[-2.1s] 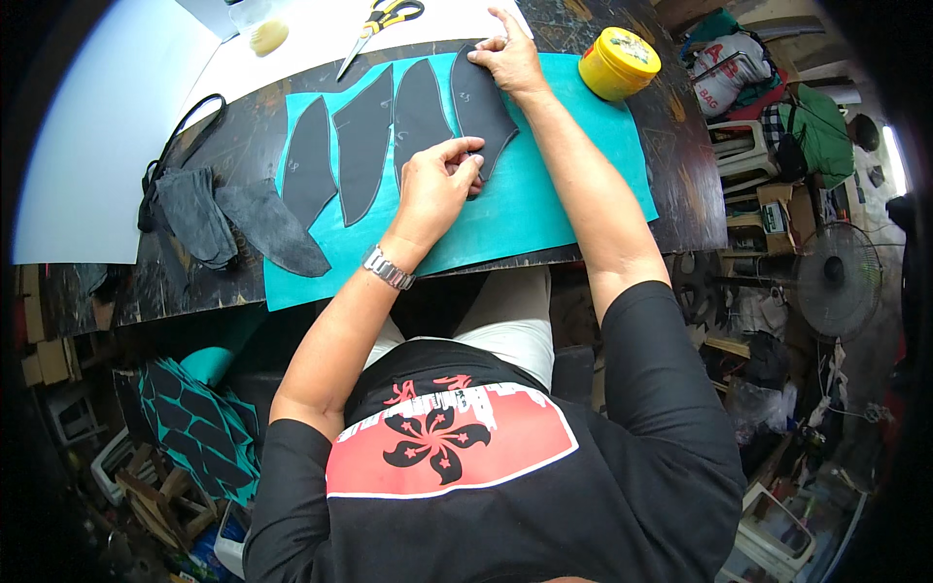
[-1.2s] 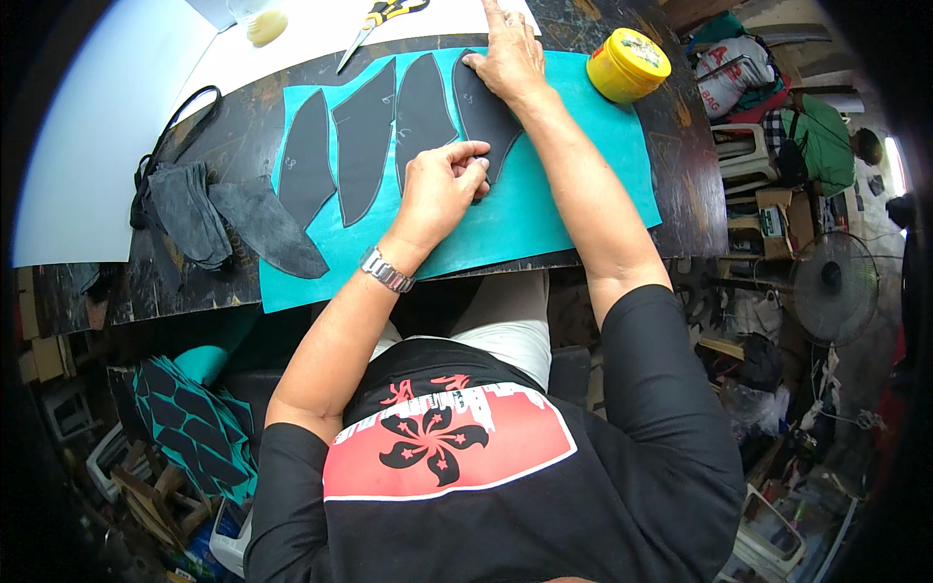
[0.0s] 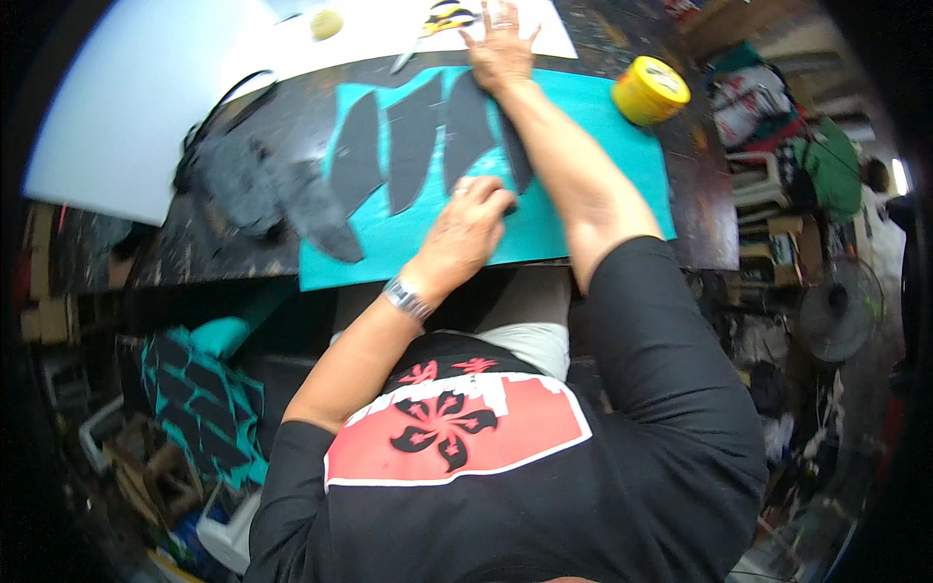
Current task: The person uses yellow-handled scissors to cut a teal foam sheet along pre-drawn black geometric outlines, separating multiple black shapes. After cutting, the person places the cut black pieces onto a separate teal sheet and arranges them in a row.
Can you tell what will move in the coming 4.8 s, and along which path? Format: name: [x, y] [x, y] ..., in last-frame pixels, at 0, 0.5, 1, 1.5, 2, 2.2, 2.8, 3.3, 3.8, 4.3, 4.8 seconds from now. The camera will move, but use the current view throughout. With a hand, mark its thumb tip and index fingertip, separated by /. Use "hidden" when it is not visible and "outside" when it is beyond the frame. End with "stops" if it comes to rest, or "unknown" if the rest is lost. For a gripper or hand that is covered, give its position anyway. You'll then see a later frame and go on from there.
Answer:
black pointed cut piece: [318, 211] [298, 205] [503, 157] [577, 131] [566, 128] [563, 129] [557, 132] [566, 146] stops
left hand: [492, 217]/[513, 203] [265, 248]/[231, 221] [458, 177]/[454, 163] [577, 178]/[567, 139] [571, 185]/[573, 163] [572, 185]/[571, 163] [570, 188]/[571, 164] [570, 204]/[575, 179] [502, 176]/[505, 133] [510, 189]/[514, 144] [504, 272]/[506, 219]
right hand: [463, 53]/[485, 24] [335, 265]/[286, 225] [523, 123]/[535, 36] [568, 92]/[588, 43] [552, 79]/[573, 44] [554, 81]/[576, 47] [551, 85]/[568, 46] [526, 88]/[533, 47] [517, 126]/[530, 78] [508, 74]/[532, 41] [315, 171]/[290, 83]

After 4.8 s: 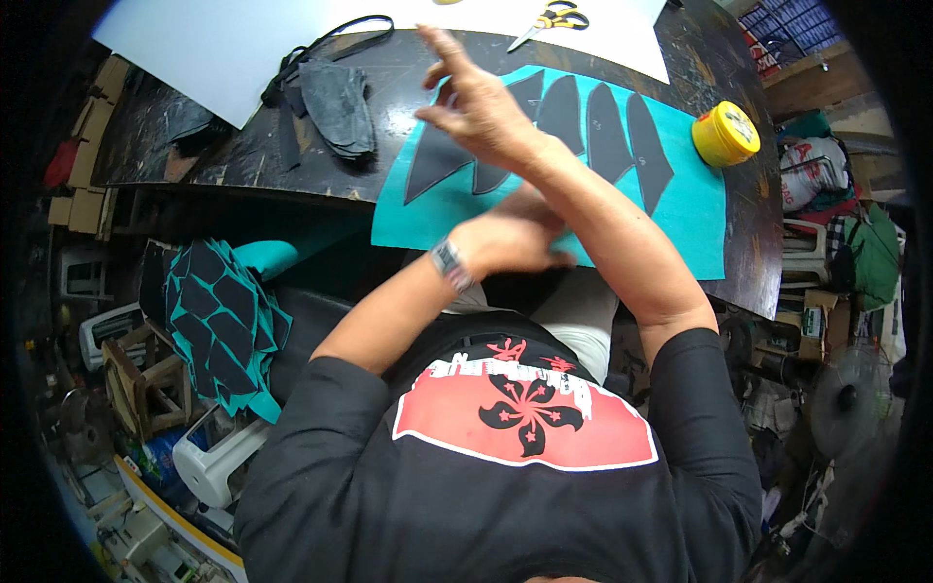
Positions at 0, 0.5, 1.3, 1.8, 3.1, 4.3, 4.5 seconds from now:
black pointed cut piece: hidden hidden [325, 87] [324, 86] [677, 157] [682, 163] [685, 150]
left hand: [573, 259]/[584, 210] [365, 175]/[354, 177] [322, 127]/[305, 102] [333, 127]/[304, 98] [670, 127]/[664, 118] stops
right hand: [420, 116]/[424, 28] [326, 112]/[302, 65] [331, 95]/[347, 49] [333, 97]/[338, 52] [683, 182]/[720, 162] [694, 156]/[742, 142] [696, 170]/[732, 137]

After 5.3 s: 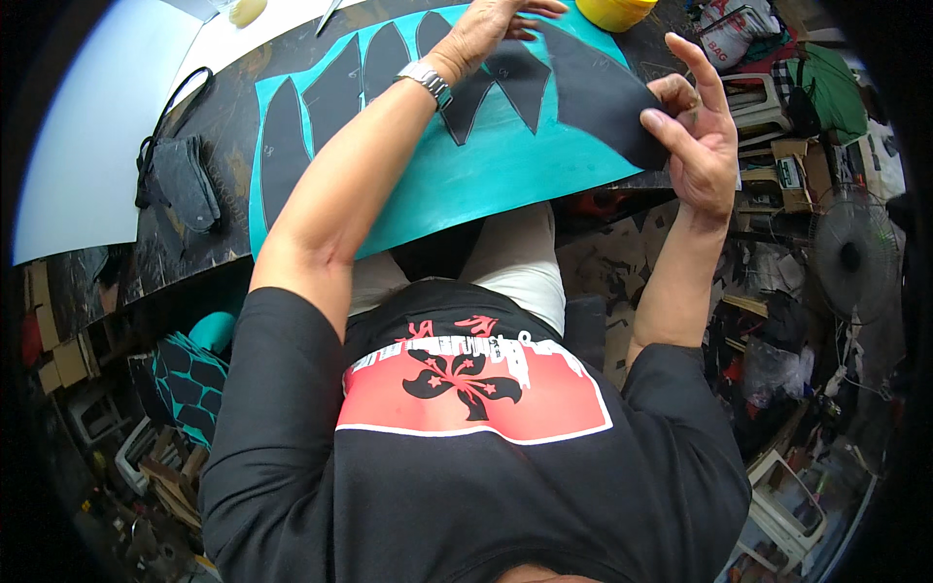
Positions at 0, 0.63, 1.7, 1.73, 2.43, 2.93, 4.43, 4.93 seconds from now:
black pointed cut piece: [601, 96] [387, 235] [396, 255] [391, 275] [352, 214] [345, 220] [335, 223] [331, 223]
left hand: outside/[551, 15] [279, 233]/[281, 221] [336, 267]/[311, 212] [337, 274]/[311, 212] [299, 224]/[307, 239] [289, 238]/[299, 253] [280, 251]/[284, 255] [270, 245]/[271, 250]
right hand: [646, 119]/[666, 40] [404, 222]/[363, 158] [411, 244]/[328, 189] [407, 262]/[322, 210] [393, 181]/[362, 117] [388, 179]/[366, 118] [394, 199]/[386, 142] [387, 207]/[378, 153]

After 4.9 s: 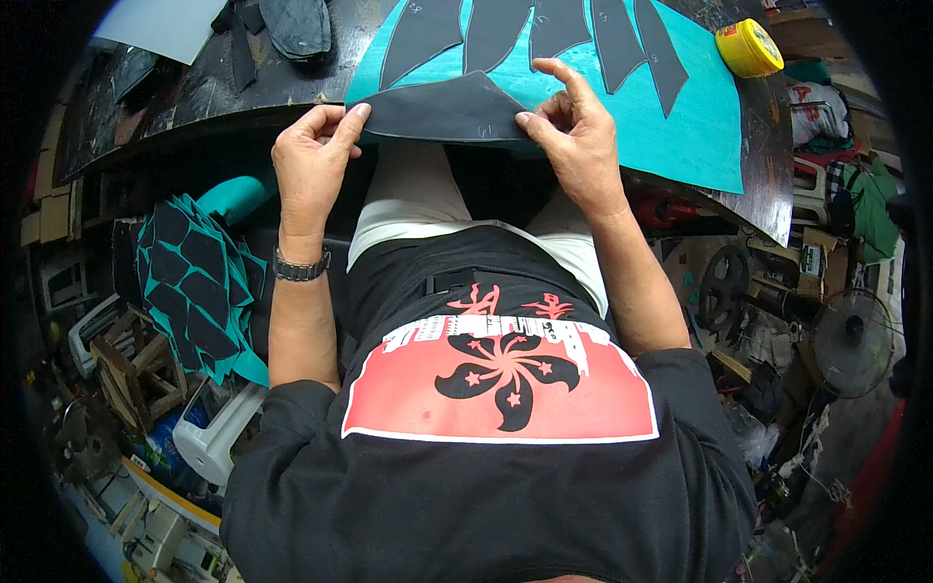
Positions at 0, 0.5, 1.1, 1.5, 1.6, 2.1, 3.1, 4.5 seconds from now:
black pointed cut piece: [452, 111] [452, 113] [449, 114] [446, 114] [446, 113] [451, 112] [445, 113] [434, 101]
right hand: [522, 120]/[536, 67] [522, 120]/[533, 72] [521, 121]/[531, 73] [521, 119]/[532, 70] [522, 118]/[533, 70] [522, 119]/[531, 68] [522, 120]/[532, 65] [458, 79]/[471, 16]

